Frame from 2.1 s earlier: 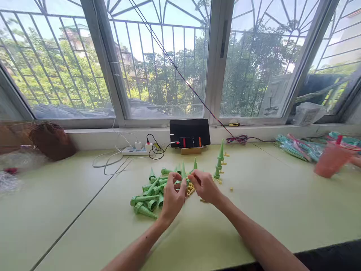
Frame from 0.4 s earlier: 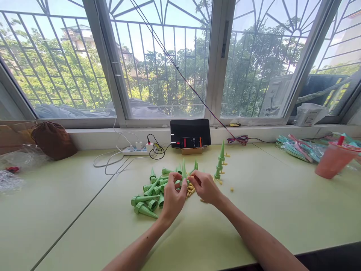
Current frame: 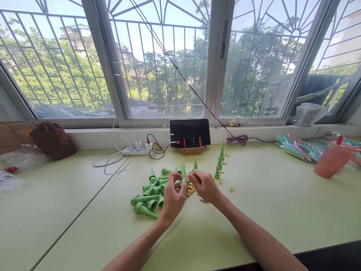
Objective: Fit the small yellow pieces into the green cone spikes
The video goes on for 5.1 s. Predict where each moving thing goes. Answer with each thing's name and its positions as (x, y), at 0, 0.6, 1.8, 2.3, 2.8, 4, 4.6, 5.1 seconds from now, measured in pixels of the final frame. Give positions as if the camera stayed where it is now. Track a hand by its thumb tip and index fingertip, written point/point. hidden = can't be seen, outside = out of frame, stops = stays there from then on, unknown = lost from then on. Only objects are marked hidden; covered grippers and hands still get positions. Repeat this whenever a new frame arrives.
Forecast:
left hand: (186, 179)/(182, 179) (187, 180)/(182, 178) (187, 180)/(183, 178) (187, 180)/(182, 177) (186, 179)/(181, 178) (189, 178)/(188, 183) stops
right hand: (190, 176)/(193, 183) (189, 176)/(192, 182) (190, 176)/(198, 186) (190, 177)/(195, 186) (189, 177)/(195, 185) (189, 178)/(193, 189) (188, 179)/(191, 191) (187, 180)/(191, 192)

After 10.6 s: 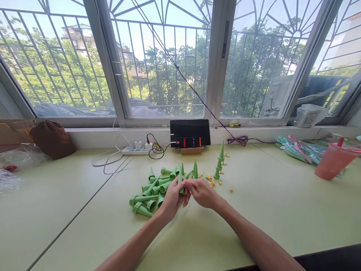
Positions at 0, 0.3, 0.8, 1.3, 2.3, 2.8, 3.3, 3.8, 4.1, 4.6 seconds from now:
green cone spike: (180, 180) (180, 179) (179, 178) (185, 181) (190, 189) (190, 189) (189, 187) (189, 186) (203, 167) (204, 167)
left hand: (189, 181)/(185, 186) (188, 180)/(185, 185) (188, 179)/(186, 183) (195, 184)/(190, 189) (201, 197)/(200, 188) (201, 197)/(198, 193) (194, 190)/(194, 182) (192, 190)/(194, 182) (193, 188)/(192, 181) (195, 190)/(195, 187)
right hand: (186, 182)/(188, 196) (186, 181)/(188, 196) (185, 180)/(188, 196) (190, 173)/(192, 187) (191, 173)/(196, 181) (192, 172)/(198, 181) (193, 173)/(198, 181) (191, 175)/(193, 179) (202, 166)/(202, 168) (206, 166)/(202, 166)

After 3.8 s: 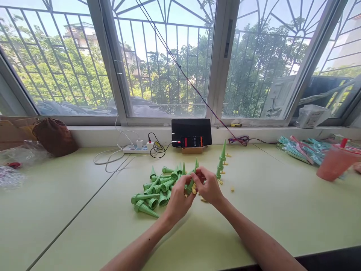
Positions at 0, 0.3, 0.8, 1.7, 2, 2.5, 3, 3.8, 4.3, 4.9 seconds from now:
green cone spike: (191, 184) (204, 166) (206, 167) (207, 171) (207, 169) stops
green cone spike: (205, 177) (205, 177) (205, 177) (205, 177) (205, 177) (205, 177) (203, 178) (202, 172) (192, 173) (189, 177)
left hand: (194, 189)/(195, 181) (194, 187)/(194, 180) (196, 189)/(196, 186) (196, 189)/(197, 188) (196, 188)/(197, 188) (196, 189)/(198, 189) (197, 189)/(198, 190) (197, 190)/(198, 191) (197, 188)/(196, 179) (196, 183)/(193, 182)
right hand: (193, 174)/(195, 178) (204, 166)/(203, 167) (208, 165)/(203, 165) (209, 164)/(207, 168) (209, 165)/(209, 157) (203, 173)/(203, 174) (203, 175)/(205, 176) (204, 171)/(205, 169) (193, 175)/(194, 168) (197, 171)/(194, 173)

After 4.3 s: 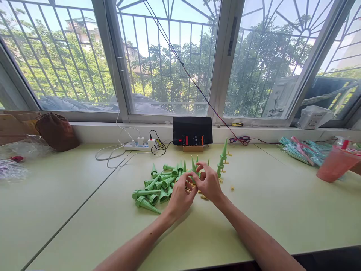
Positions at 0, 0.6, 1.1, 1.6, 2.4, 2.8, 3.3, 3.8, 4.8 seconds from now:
green cone spike: (195, 169) (192, 172) (187, 170) (188, 171) (189, 171) (190, 171) (191, 173) stops
left hand: (197, 185)/(196, 177) (196, 181)/(194, 179) (193, 177)/(191, 176) (194, 178)/(192, 178) (194, 179)/(193, 177) (196, 179)/(193, 178) stops
right hand: (193, 173)/(195, 166) (197, 169)/(195, 171) (204, 175)/(203, 179) (209, 179)/(205, 180) (208, 180)/(204, 180) (208, 180)/(204, 181) (206, 178)/(204, 180) (205, 177)/(203, 179) (206, 181)/(203, 178)

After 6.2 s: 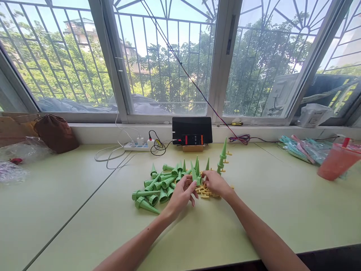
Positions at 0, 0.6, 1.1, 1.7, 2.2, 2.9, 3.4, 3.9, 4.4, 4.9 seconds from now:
green cone spike: (193, 173) (194, 173) (194, 173) (194, 173) (188, 170) (187, 170) (189, 172) (190, 172) (185, 170) (185, 170)
small yellow valve piece: (202, 175) (202, 174) (202, 175) (202, 174) (195, 170) (191, 173) (193, 172) (194, 173) (192, 173) (191, 173)
left hand: (198, 181)/(196, 181) (199, 181)/(196, 181) (198, 181)/(196, 181) (199, 182)/(197, 181) (193, 178)/(192, 176) (192, 177)/(191, 175) (194, 180)/(191, 176) (195, 180)/(191, 175) (192, 177)/(189, 175) (192, 177)/(189, 176)
right hand: (206, 182)/(202, 180) (205, 179)/(203, 179) (208, 182)/(202, 180) (206, 178)/(203, 178) (198, 170)/(195, 173) (194, 174)/(190, 174) stops

